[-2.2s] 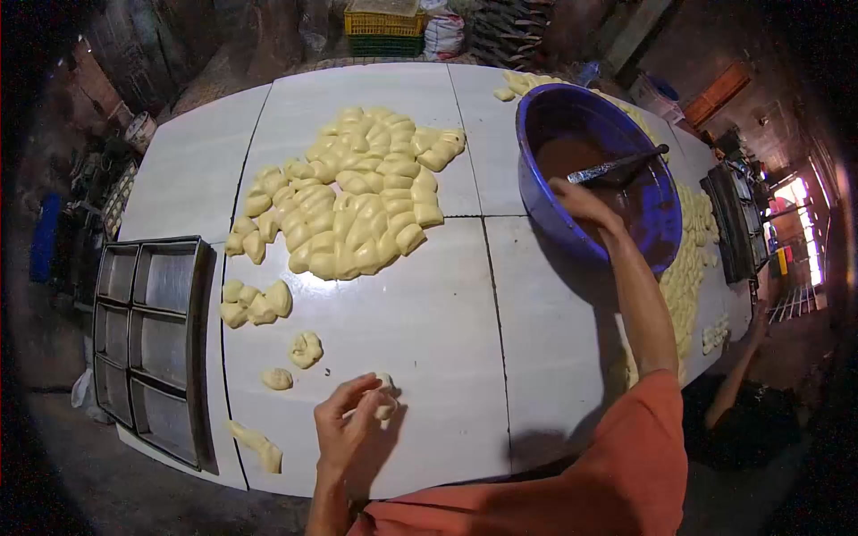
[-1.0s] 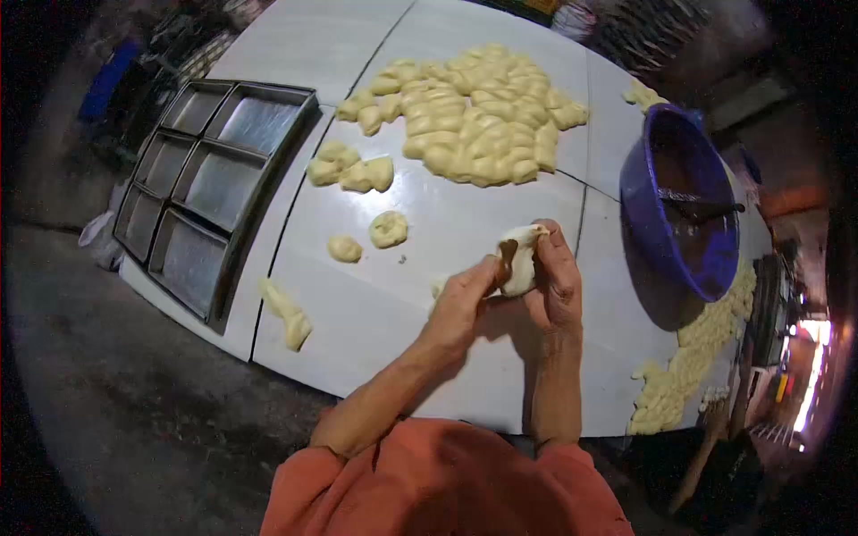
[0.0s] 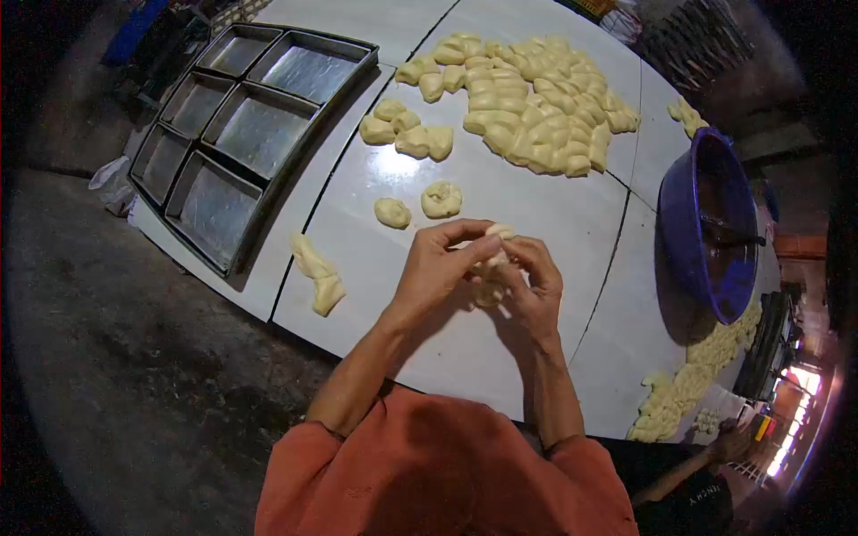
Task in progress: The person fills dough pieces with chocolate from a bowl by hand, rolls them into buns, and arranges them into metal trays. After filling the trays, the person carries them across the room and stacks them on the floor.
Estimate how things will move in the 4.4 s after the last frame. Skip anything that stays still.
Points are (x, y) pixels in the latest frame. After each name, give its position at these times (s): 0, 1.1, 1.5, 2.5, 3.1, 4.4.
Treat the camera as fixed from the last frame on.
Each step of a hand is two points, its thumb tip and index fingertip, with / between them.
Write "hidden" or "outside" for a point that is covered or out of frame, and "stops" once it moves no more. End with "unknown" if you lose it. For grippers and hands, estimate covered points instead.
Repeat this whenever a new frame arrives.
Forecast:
filled dough bun: (497, 244) (492, 252) (494, 255) (199, 183) stops
filled dough bun: (493, 273) (493, 273) (492, 271) (192, 197) stops
filled dough bun: (488, 295) (488, 295) (487, 290) (181, 208) stops
elongated dough piece: (319, 273) (319, 273) (319, 273) (319, 273) (319, 273) (413, 287)
left hand: (494, 241)/(495, 233) (473, 284)/(455, 246) (492, 300)/(475, 249) (181, 229)/(170, 206) (178, 248)/(171, 233) (404, 305)/(399, 283)
right hand: (497, 270)/(499, 243) (508, 252)/(503, 243) (503, 260)/(496, 251) (198, 188)/(197, 180) (290, 239)/(303, 212) (398, 295)/(405, 278)

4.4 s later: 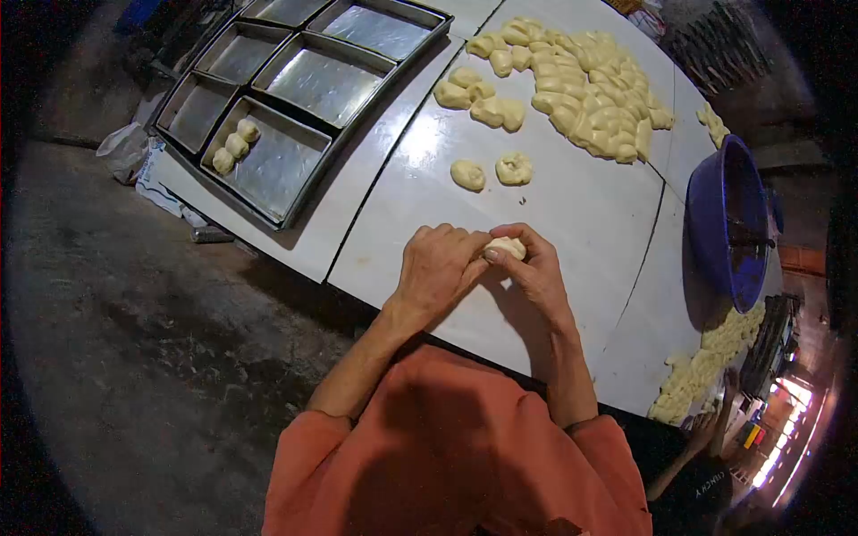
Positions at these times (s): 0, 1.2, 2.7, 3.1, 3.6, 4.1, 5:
elongated dough piece: (485, 251) (466, 244) stops
small dough piece: (508, 249) (527, 258) hidden hidden (667, 234) (583, 211) (588, 247)
left hand: (489, 264)/(485, 242) (515, 265)/(511, 230) (584, 257)/(579, 233) (584, 263)/(580, 239) (654, 235)/(656, 242) (589, 217)/(587, 206) (589, 237)/(597, 230)
right hand: (490, 252)/(492, 238) (527, 263)/(533, 249) (697, 208)/(695, 195) (712, 212)/(708, 210) (693, 210)/(684, 205) (584, 233)/(599, 206) (610, 233)/(613, 230)

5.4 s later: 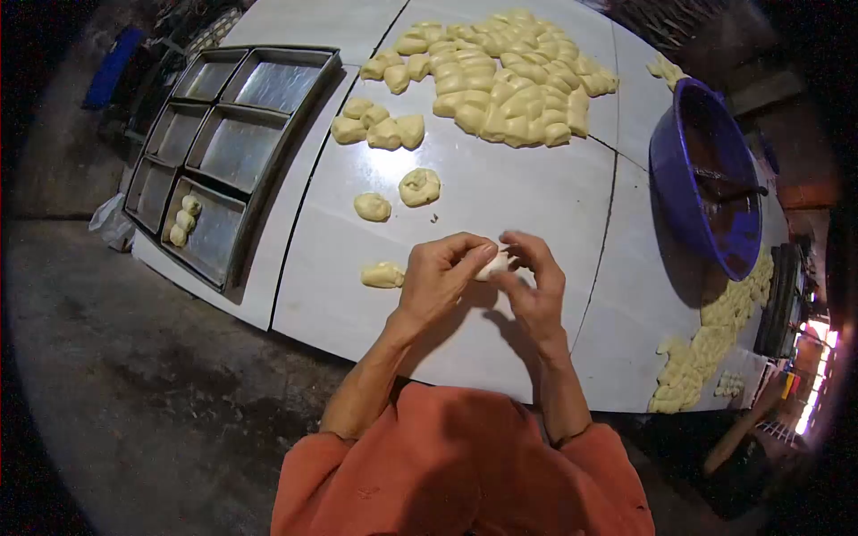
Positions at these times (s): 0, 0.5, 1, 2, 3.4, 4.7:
elongated dough piece: (382, 275) (388, 273) (437, 281) (715, 175) (527, 214) (497, 250)
small dough piece: (493, 263) (490, 277) (490, 281) stops
left hand: (487, 254)/(488, 253) (390, 278)/(376, 261) (422, 273)/(431, 269) (516, 251)/(509, 223) (502, 205)/(512, 206) (504, 249)/(512, 237)
right hand: (499, 262)/(506, 238) (495, 277)/(503, 263) (438, 281)/(435, 266) (721, 170)/(719, 161) (535, 230)/(538, 188) (501, 231)/(511, 232)

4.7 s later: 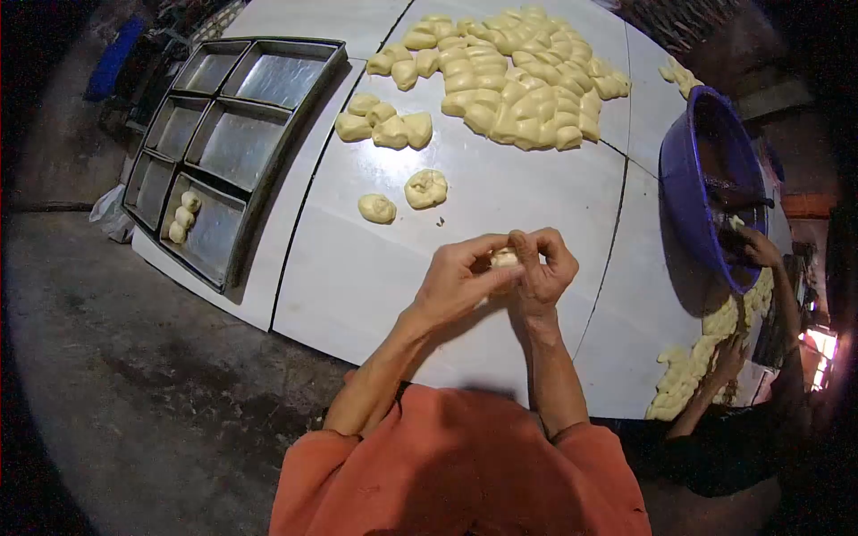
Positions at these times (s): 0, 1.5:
elongated dough piece: (505, 260) (484, 282)
left hand: (513, 259)/(521, 246) (441, 249)/(420, 206)
right hand: (510, 240)/(519, 240) (460, 175)/(467, 157)

